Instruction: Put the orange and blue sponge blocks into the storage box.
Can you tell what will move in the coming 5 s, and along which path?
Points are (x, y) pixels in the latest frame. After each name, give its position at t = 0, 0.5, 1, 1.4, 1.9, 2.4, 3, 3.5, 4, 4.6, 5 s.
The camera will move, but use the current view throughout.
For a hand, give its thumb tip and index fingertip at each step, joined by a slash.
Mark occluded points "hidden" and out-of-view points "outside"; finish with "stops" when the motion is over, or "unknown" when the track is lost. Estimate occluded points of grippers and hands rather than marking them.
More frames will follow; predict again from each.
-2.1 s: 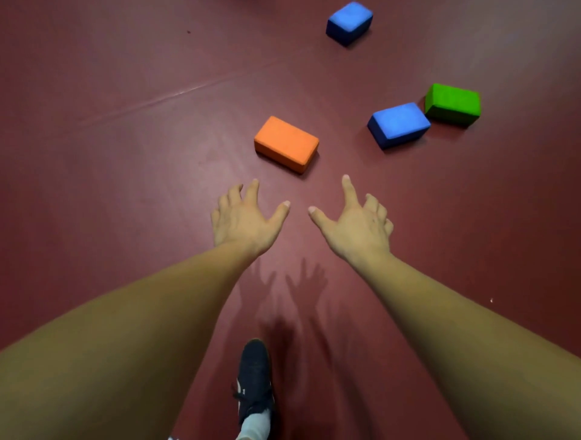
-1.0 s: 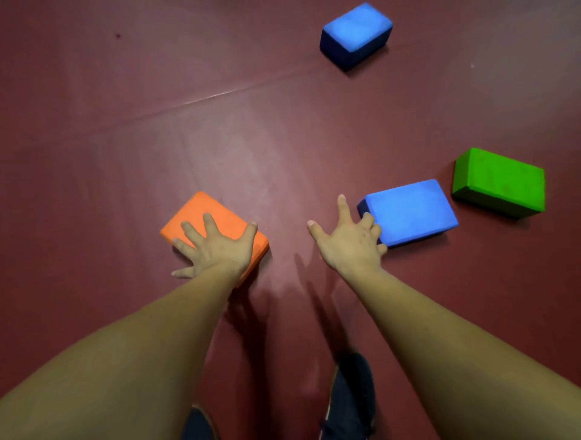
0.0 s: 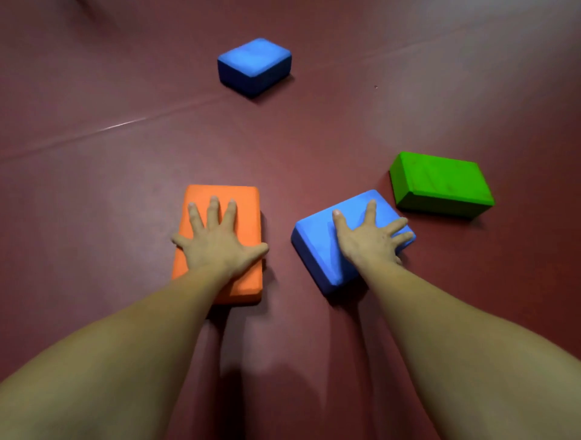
orange sponge block: (220, 243) (197, 239) (19, 305) outside outside hidden hidden hidden hidden hidden hidden
blue sponge block: (351, 240) (332, 233) (185, 269) (165, 272) (74, 346) hidden hidden hidden hidden hidden hidden
left hand: (267, 244)/(231, 198) (242, 241)/(211, 192) (75, 299)/(16, 237) (32, 323)/outside outside unknown
right hand: (338, 210)/(376, 201) (298, 210)/(331, 189) (134, 281)/(166, 212) (101, 282)/(140, 215) outside/(40, 266) unknown

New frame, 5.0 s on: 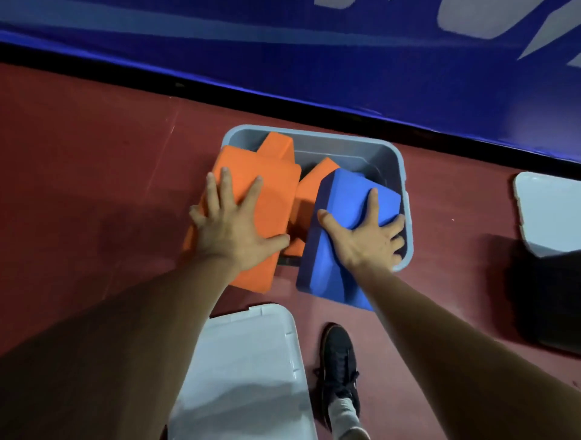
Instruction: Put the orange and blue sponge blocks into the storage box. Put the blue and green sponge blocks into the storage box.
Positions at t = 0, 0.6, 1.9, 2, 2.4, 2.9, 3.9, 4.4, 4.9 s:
orange sponge block: (243, 218) (326, 191) hidden hidden hidden hidden hidden hidden hidden
blue sponge block: (350, 238) (401, 186) hidden hidden hidden hidden hidden hidden hidden
left hand: (287, 237)/(257, 175) (331, 168)/(308, 146) outside outside unknown
right hand: (322, 214)/(377, 192) (377, 174)/(410, 161) outside outside unknown

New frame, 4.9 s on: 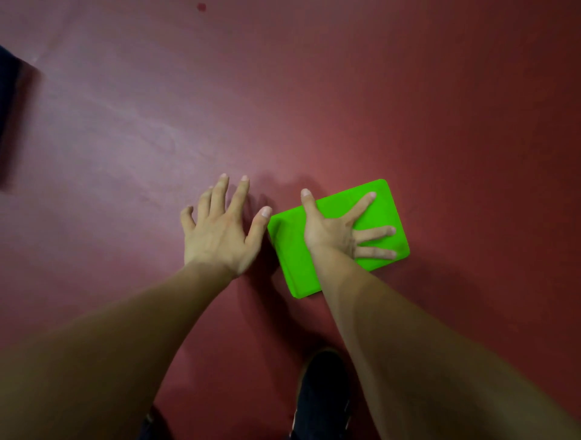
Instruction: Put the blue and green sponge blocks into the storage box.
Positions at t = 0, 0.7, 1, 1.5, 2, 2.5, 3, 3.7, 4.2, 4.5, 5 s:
blue sponge block: (7, 91) (7, 91) (7, 91) outside outside outside hidden hidden hidden hidden hidden
green sponge block: (339, 238) (158, 183) (11, 101) (49, 73) (52, 75) outside hidden hidden hidden hidden hidden
left hand: (264, 210)/(242, 179) outside outside outside outside outside unknown
right hand: (304, 187)/(373, 193) (48, 166)/(148, 86) outside outside/(1, 10) outside/(10, 20) outside unknown

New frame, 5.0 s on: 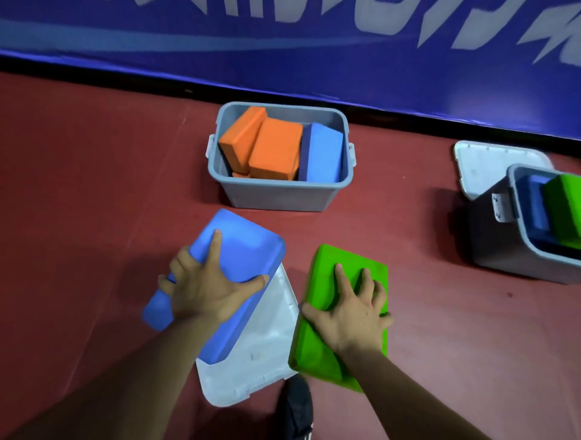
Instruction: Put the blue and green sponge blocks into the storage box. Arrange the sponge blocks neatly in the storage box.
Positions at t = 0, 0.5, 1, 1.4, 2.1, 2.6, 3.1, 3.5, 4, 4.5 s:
blue sponge block: (216, 282) (200, 168) (234, 128) (246, 137) (257, 136) stops
green sponge block: (340, 317) (295, 223) (311, 156) (306, 145) (311, 141) stops
left hand: (267, 275)/(215, 229) (231, 160)/(201, 129) (263, 115)/(232, 96) (276, 119)/(242, 108) (252, 119)/(230, 106) (200, 118)/(193, 106) (186, 129)/(187, 117) (179, 125)/(178, 115) (205, 110)/(205, 104) (195, 105)/(196, 97)
right hand: (302, 303)/(343, 262) (247, 189)/(287, 167) (278, 127)/(307, 112) (279, 124)/(296, 106) (276, 123)/(294, 107) (242, 149)/(263, 133) (226, 166)/(247, 150) (208, 158)/(227, 145) (192, 150)/(212, 152) (184, 129)/(204, 129)

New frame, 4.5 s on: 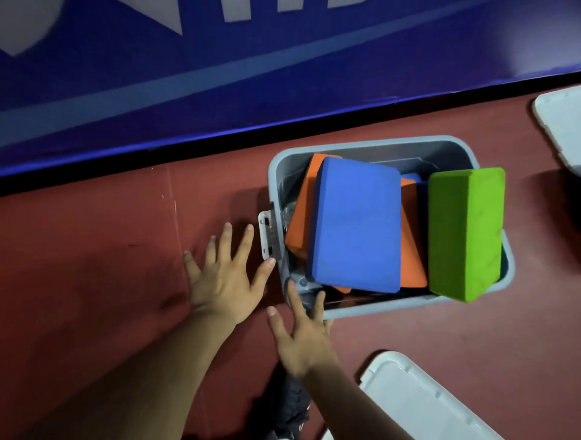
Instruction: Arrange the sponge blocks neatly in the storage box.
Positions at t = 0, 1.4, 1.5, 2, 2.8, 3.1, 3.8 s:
blue sponge block: (356, 225) (350, 277) (322, 300) (184, 357) outside stops
orange sponge block: (304, 207) (304, 207) (304, 207) (304, 207) (304, 207) (315, 211) (318, 216)
left hand: (270, 256)/(248, 223) (334, 258)/(314, 219) (301, 265)/(283, 217) (182, 321)/(165, 297) (254, 261)/(238, 232) (272, 269)/(253, 244) (277, 284)/(258, 237)
right hand: (269, 309)/(289, 278) (363, 253)/(382, 226) (335, 255)/(355, 223) (201, 314)/(211, 283) (267, 266)/(274, 257) (302, 251)/(317, 224) (304, 244)/(320, 221)

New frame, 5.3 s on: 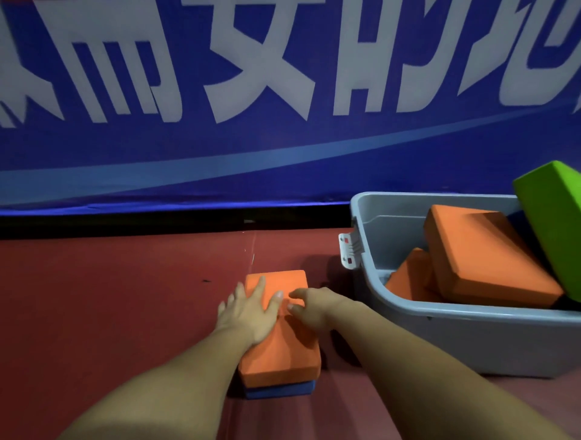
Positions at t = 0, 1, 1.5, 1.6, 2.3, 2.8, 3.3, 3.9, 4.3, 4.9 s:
orange sponge block: (488, 256) (488, 256) (488, 256) (488, 256) (488, 256) (488, 256) (488, 256) (397, 235) (405, 235) (436, 206)
green sponge block: (554, 222) (580, 221) outside outside (502, 198) (298, 222) (287, 284) (299, 289) stops
orange sponge block: (279, 328) (282, 311) stops
left hand: (278, 290)/(261, 273) (482, 231)/(451, 218) outside/(530, 226) (578, 250)/(526, 222) (459, 216)/(416, 182) (245, 227)/(230, 206) (266, 255)/(257, 230) (322, 249)/(307, 222) (323, 248)/(310, 223) (348, 235)/(331, 209)
right hand: (288, 303)/(292, 292) (573, 227)/outside outside outside (502, 211)/(541, 188) (281, 239)/(321, 210) (263, 296)/(306, 267) (394, 214)/(413, 209) (366, 217)/(392, 207) (424, 201)/(440, 181)

